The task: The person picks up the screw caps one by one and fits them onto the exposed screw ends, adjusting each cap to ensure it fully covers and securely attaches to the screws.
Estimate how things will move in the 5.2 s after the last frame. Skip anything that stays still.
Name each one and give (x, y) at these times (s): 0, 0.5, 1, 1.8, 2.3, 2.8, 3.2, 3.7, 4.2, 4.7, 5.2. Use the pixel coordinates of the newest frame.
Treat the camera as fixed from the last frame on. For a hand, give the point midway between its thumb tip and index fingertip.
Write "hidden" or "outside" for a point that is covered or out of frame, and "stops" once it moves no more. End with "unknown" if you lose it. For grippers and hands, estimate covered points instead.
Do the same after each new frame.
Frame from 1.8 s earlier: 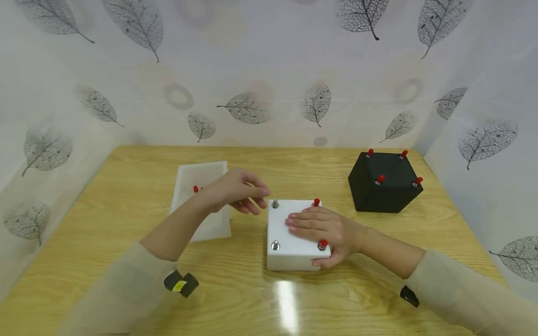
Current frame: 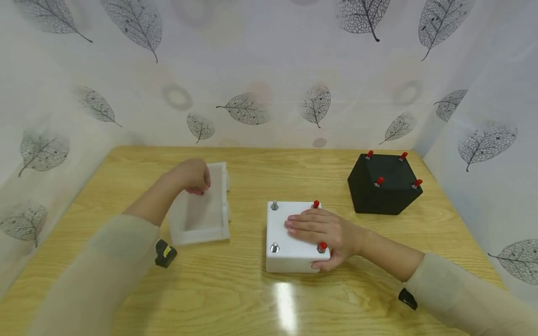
red screw cap: hidden hidden hidden hidden (206, 201) (210, 200) (211, 197) (214, 195) (221, 191) (235, 193) (250, 195)
left hand: (204, 190) (197, 190) (200, 186) (200, 193) (207, 200) (210, 199) (212, 197) (214, 193) (220, 191) (234, 192) (250, 193)

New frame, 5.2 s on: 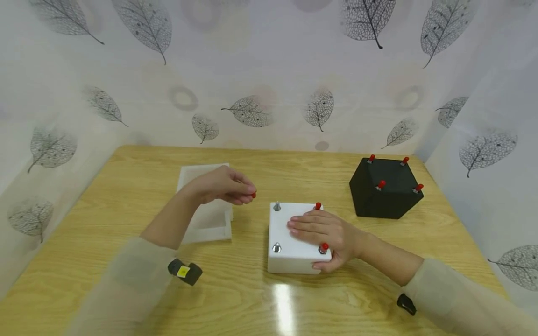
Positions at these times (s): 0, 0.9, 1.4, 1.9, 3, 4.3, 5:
red screw cap: (254, 195) (278, 203) stops
left hand: (254, 193) (278, 201) (278, 202) (278, 205) (269, 200) (239, 193) (220, 191)

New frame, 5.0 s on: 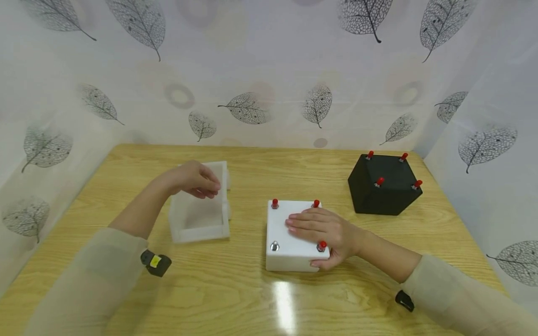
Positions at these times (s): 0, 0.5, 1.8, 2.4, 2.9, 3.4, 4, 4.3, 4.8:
left hand: (217, 190) (206, 185) (205, 189) (207, 193) (206, 190) (206, 197) (211, 201) (212, 202) (213, 196)

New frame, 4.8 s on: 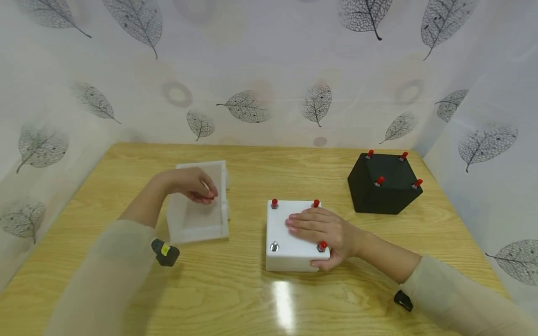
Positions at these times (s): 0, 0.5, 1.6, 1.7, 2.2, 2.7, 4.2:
red screw cap: (211, 195) (215, 194) (245, 212) (249, 214) (263, 225) (274, 238) hidden
left hand: (212, 196) (214, 192) (246, 211) (249, 213) (263, 227) (274, 236) unknown

